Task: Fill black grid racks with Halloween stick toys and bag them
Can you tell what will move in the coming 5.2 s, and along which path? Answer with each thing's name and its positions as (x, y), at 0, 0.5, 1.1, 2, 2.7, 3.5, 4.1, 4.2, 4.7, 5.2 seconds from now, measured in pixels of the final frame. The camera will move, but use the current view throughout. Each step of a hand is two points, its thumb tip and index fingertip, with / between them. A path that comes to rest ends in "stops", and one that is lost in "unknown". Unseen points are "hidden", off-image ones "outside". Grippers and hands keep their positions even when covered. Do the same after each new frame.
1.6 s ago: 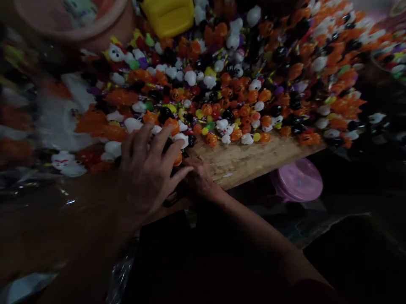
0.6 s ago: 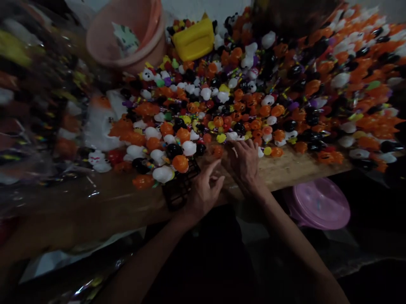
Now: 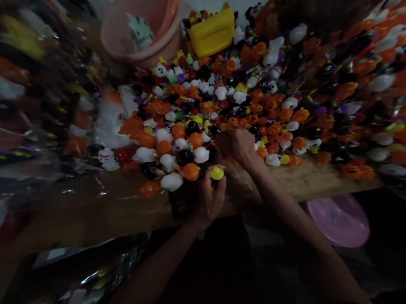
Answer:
black grid rack with stick toys: (184, 191) (184, 191) (184, 191) (184, 191) (184, 191) (184, 191) (184, 191) (184, 191) (176, 191) (174, 188)
yellow-topped stick toy: (217, 173) (202, 180) (234, 148) (206, 169) (202, 181) (202, 191) (222, 206) (218, 217) (162, 198) (180, 192)
black stick toy with red collar: hidden (211, 154) (211, 154) (211, 154) (220, 177) (227, 180) (236, 197) (234, 204) (213, 168) (233, 172)
left hand: (225, 175)/(225, 169) (214, 177)/(218, 176) (228, 154)/(234, 134) (228, 163)/(219, 151) (223, 180)/(223, 177) (230, 197)/(222, 172) (247, 218)/(249, 192) (237, 222)/(243, 195) (183, 198)/(184, 187) (191, 203)/(192, 190)
right hand: (227, 138)/(226, 141) (231, 128)/(231, 124) (272, 147)/(272, 144) (246, 173)/(246, 172) (237, 184)/(230, 178) (240, 198)/(243, 195) (238, 219)/(232, 216) (234, 224)/(229, 222) (197, 181)/(197, 181) (215, 188)/(217, 187)

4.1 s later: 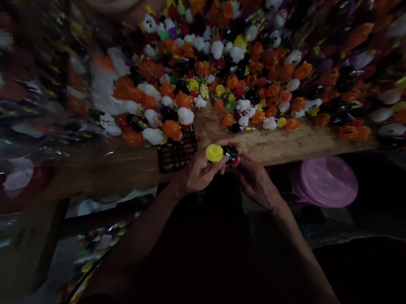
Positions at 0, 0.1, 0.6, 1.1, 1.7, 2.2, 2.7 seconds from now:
yellow-topped stick toy: (214, 153) (210, 162) (163, 155) (179, 148) (198, 147) (236, 144) hidden
black stick toy with red collar: (231, 155) (228, 162) (210, 132) (229, 135) (253, 142) (239, 130) (214, 140)
left hand: (235, 158)/(240, 142) (226, 162)/(234, 145) (181, 152)/(183, 149) (188, 156)/(190, 148) (222, 138)/(219, 138) (248, 138)/(236, 119) unknown
right hand: (231, 170)/(226, 169) (227, 173)/(222, 173) (193, 140)/(194, 142) (211, 147)/(213, 149) (246, 146)/(246, 147) (251, 146)/(244, 141) (204, 137)/(204, 137)

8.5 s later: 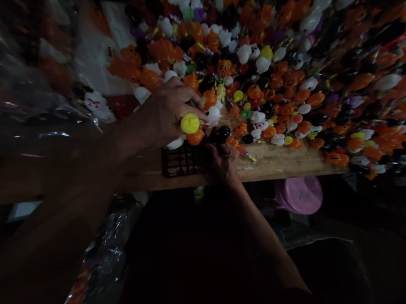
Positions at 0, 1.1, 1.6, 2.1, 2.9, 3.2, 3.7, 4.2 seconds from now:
black grid rack with stick toys: (184, 155) hidden (188, 156) (190, 151) (199, 152) stops
yellow-topped stick toy: (190, 124) hidden hidden (172, 189) (192, 181) (237, 161) hidden hidden
black stick toy with red collar: (221, 134) (213, 134) (211, 133) (217, 132) stops
orange pumpkin stick toy: (235, 144) (235, 144) (235, 144) (235, 144) (230, 143) (243, 136) (247, 130) (291, 173)
right hand: (209, 142)/(207, 148) (204, 143)/(199, 143) (207, 147)/(206, 146) (240, 155)/(240, 153) (244, 159)/(240, 160) (252, 159)/(250, 158) (262, 157)/(257, 149) (300, 110)/(301, 109)

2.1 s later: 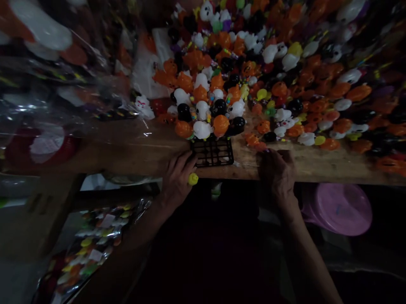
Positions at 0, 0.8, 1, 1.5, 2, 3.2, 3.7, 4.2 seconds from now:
black grid rack with stick toys: (211, 147) (219, 148) (219, 148) (219, 148) (219, 148) (219, 148) hidden hidden
yellow-topped stick toy: (193, 179) (212, 171) (257, 158) hidden hidden hidden hidden hidden
orange pumpkin stick toy: (254, 142) (250, 143) (265, 136) (269, 129) (322, 178) (275, 146) (278, 152) hidden
left hand: (194, 167)/(199, 156) (228, 171)/(224, 168) (270, 163)/(263, 151) (297, 137)/(286, 127) (322, 176)/(333, 160) (291, 156)/(284, 144) (294, 160)/(283, 157) unknown
right hand: (260, 155)/(261, 152) (265, 159)/(261, 160) (274, 160)/(271, 158) (285, 156)/(279, 148) (334, 110)/(336, 109) (327, 138)/(313, 140) outside outside

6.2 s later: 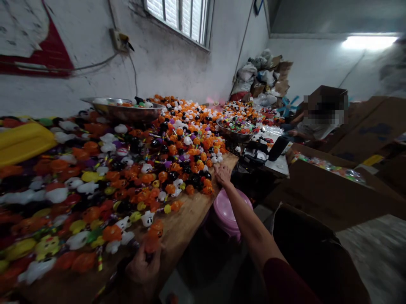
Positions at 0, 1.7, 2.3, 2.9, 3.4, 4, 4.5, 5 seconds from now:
white ghost stick toy: hidden hidden (132, 243) outside outside outside hidden hidden
right hand: (214, 165)/(220, 161) (177, 125)/(180, 128) (121, 276)/(130, 265) outside outside outside outside outside

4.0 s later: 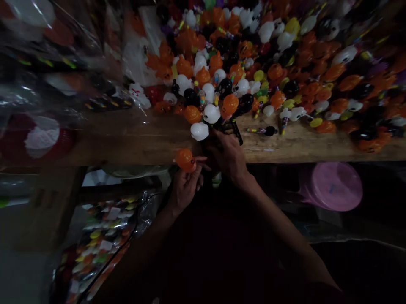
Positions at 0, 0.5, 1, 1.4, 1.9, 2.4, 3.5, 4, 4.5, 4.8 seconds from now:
black grid rack with stick toys: (219, 132) (219, 132) (216, 135) (214, 137) (214, 138) (213, 138) (221, 135) (226, 137) stops
orange pumpkin stick toy: (186, 160) (239, 149) (229, 123) (229, 119) (229, 117) (236, 120) (223, 128) (229, 130) stops
left hand: (200, 164)/(205, 160) (214, 168)/(215, 161) unknown
right hand: (209, 146)/(207, 140) (223, 157)/(221, 159) (224, 138)/(222, 144) (220, 139)/(216, 138) (221, 138)/(219, 138) (220, 139)/(224, 137) (212, 140)/(212, 144) (287, 129)/(282, 128) (321, 129)/(311, 129) (308, 124)/(304, 120)

